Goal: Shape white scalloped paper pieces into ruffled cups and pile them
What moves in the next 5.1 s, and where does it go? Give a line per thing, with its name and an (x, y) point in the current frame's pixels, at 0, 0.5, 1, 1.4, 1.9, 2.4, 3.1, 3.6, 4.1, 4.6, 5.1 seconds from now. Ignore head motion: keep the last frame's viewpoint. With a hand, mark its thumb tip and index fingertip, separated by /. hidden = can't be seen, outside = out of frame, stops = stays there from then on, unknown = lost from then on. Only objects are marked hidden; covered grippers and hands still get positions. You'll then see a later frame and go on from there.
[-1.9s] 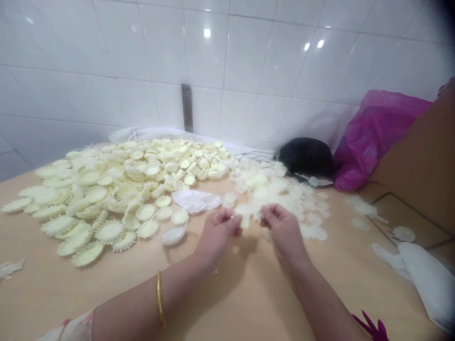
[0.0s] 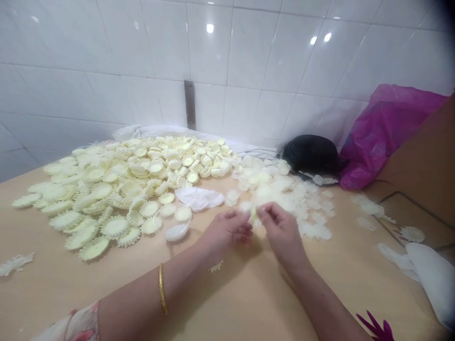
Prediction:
small stack of thin white scalloped paper pieces: (255, 218) (254, 218) (246, 213) (243, 218) (245, 226) (248, 213) (249, 218) (247, 222) (248, 221) (245, 214) (246, 214)
left hand: (251, 214)/(247, 223) (255, 218)/(248, 220) (249, 215)/(238, 222) (247, 212)/(233, 220) (248, 212)/(238, 222) (245, 210)/(238, 219) (249, 215)/(242, 219) (250, 215)/(237, 223) (253, 218)/(243, 226) (245, 216)/(241, 216) (250, 221)/(246, 218)
right hand: (258, 208)/(261, 220) (257, 208)/(261, 222) (255, 212)/(254, 213) (245, 217)/(243, 223) (246, 221)/(244, 228) (257, 213)/(257, 220) (266, 204)/(261, 206) (251, 217)/(250, 222) (255, 218)/(247, 226) (257, 215)/(253, 217) (251, 218)/(246, 221)

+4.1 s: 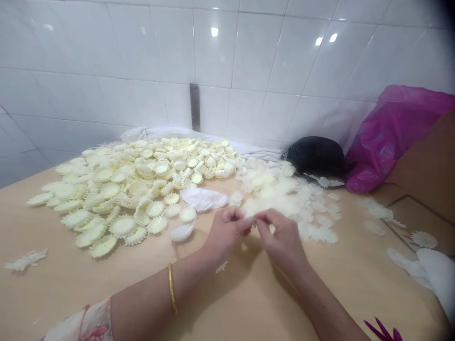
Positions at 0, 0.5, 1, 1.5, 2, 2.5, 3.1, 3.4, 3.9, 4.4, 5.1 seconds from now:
small stack of thin white scalloped paper pieces: (253, 223) (250, 215) (251, 216) (253, 221) (256, 217) (250, 219) (251, 219) (253, 217) (288, 210) (263, 219) (253, 216)
left hand: (258, 219)/(247, 227) (250, 217)/(246, 217) (255, 222)/(251, 220) (253, 226)/(251, 227) (250, 221)/(245, 218) (250, 218)/(245, 222) (252, 223)/(246, 226) (249, 224)/(246, 223) (246, 211)/(240, 216) (256, 217)/(251, 218) (249, 212)/(244, 219)
right hand: (259, 220)/(251, 228) (262, 216)/(257, 219) (256, 219)/(251, 222) (261, 221)/(253, 229) (266, 216)/(265, 225) (259, 218)/(258, 227) (254, 220)/(257, 231) (263, 218)/(267, 230) (282, 205)/(287, 217) (265, 211)/(267, 217) (261, 214)/(265, 225)

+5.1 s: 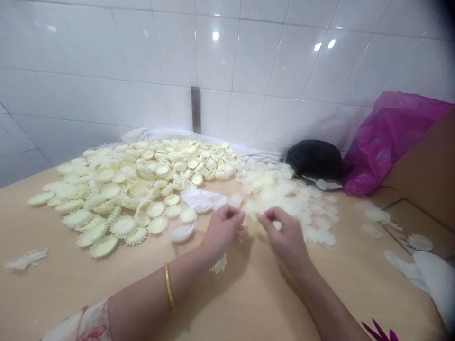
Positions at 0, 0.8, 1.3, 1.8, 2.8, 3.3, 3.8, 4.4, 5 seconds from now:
small stack of thin white scalloped paper pieces: (252, 217) (251, 217) (249, 224) (243, 226) (252, 225) (256, 222) (253, 226) (250, 225) (254, 225)
left hand: (249, 213)/(244, 220) (253, 217)/(240, 223) (253, 211)/(250, 223) (254, 219)/(240, 226) (252, 220)/(246, 223) (255, 221)/(249, 222) (252, 214)/(247, 222) (251, 216)/(246, 221) (256, 221)/(247, 218)
right hand: (260, 216)/(264, 226) (261, 213)/(256, 221) (251, 221)/(251, 229) (278, 213)/(274, 219) (258, 216)/(263, 225) (257, 215)/(261, 227) (255, 219)/(270, 230) (250, 224)/(253, 230) (257, 216)/(262, 226)

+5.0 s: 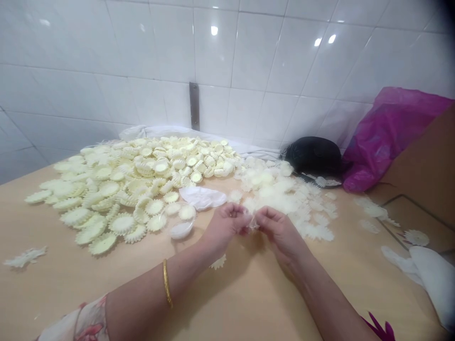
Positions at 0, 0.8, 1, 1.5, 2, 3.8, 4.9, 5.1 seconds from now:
cream stack of scalloped paper pieces: (218, 260) (218, 260) (218, 260) (218, 260) (218, 260) (212, 258) (250, 200) (235, 203)
left hand: (255, 217)/(246, 214) (244, 208)/(242, 203) (241, 203)/(241, 199) (246, 208)/(245, 207) (255, 213)/(251, 214) (231, 199)/(233, 205) (239, 196)/(244, 210) (240, 197)/(239, 204)
right hand: (256, 213)/(260, 222) (269, 208)/(261, 205) (242, 226)/(236, 211) (246, 191)/(248, 179) (306, 258)/(304, 226) (220, 244)/(216, 247) (258, 207)/(253, 205) (246, 217)/(234, 213)

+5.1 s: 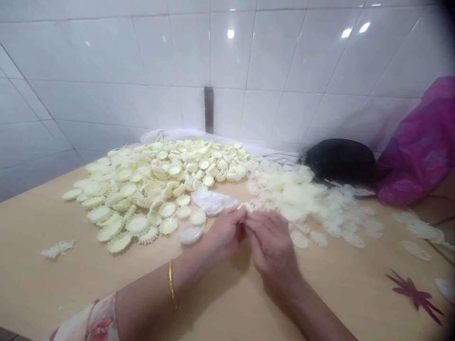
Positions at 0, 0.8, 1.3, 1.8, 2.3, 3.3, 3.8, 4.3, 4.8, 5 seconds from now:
cream stack of scalloped paper pieces: (245, 213) (250, 224) (253, 226) (261, 218) (258, 220) (261, 221) (252, 219) (251, 222) (256, 226) (256, 223)
left hand: (252, 206)/(250, 214) (258, 212)/(251, 224) (254, 209)/(250, 212) (214, 250)/(193, 254) (185, 238)/(186, 244) (257, 227)/(260, 224) (263, 218)/(258, 221) (263, 222)/(257, 223) (260, 219)/(258, 221) (256, 227)/(250, 223)
right hand: (257, 230)/(244, 224) (259, 217)/(254, 217) (253, 224)/(253, 219) (265, 219)/(269, 214) (261, 220)/(264, 214) (266, 216)/(265, 215) (261, 217)/(258, 221) (261, 216)/(262, 229) (259, 222)/(259, 233) (263, 222)/(264, 227)

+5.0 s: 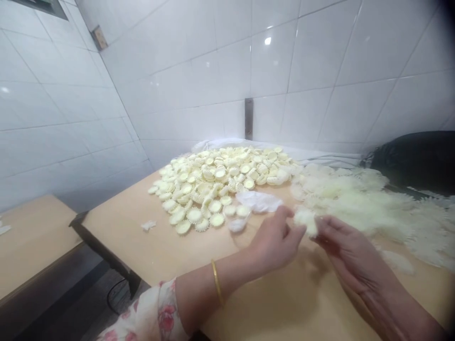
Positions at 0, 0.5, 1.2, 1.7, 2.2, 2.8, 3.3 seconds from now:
cream stack of scalloped paper pieces: (306, 223) (306, 223) (300, 225) (299, 226) (298, 228) (301, 231) (298, 223)
left hand: (305, 225)/(298, 222) (239, 235)/(234, 235) (239, 229)/(232, 228) (242, 225)/(232, 227) (247, 232)/(233, 230) (296, 245)/(309, 248) (313, 231)/(305, 220)
right hand: (314, 221)/(315, 228) (316, 220)/(317, 226) (310, 219)/(308, 228) (307, 219)/(309, 231) (306, 221)/(307, 232) (304, 223)/(305, 233) (307, 220)/(309, 231)

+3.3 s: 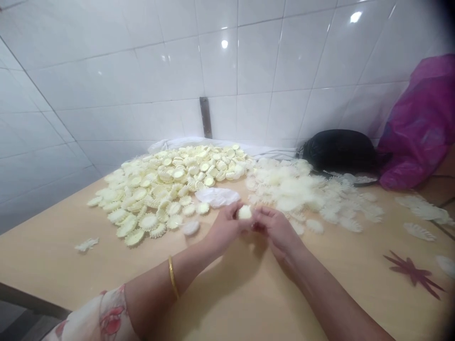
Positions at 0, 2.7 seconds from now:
cream stack of scalloped paper pieces: (245, 213) (226, 209)
left hand: (256, 218)/(252, 210) (231, 195)/(241, 196)
right hand: (249, 209)/(253, 219) (220, 214)/(213, 217)

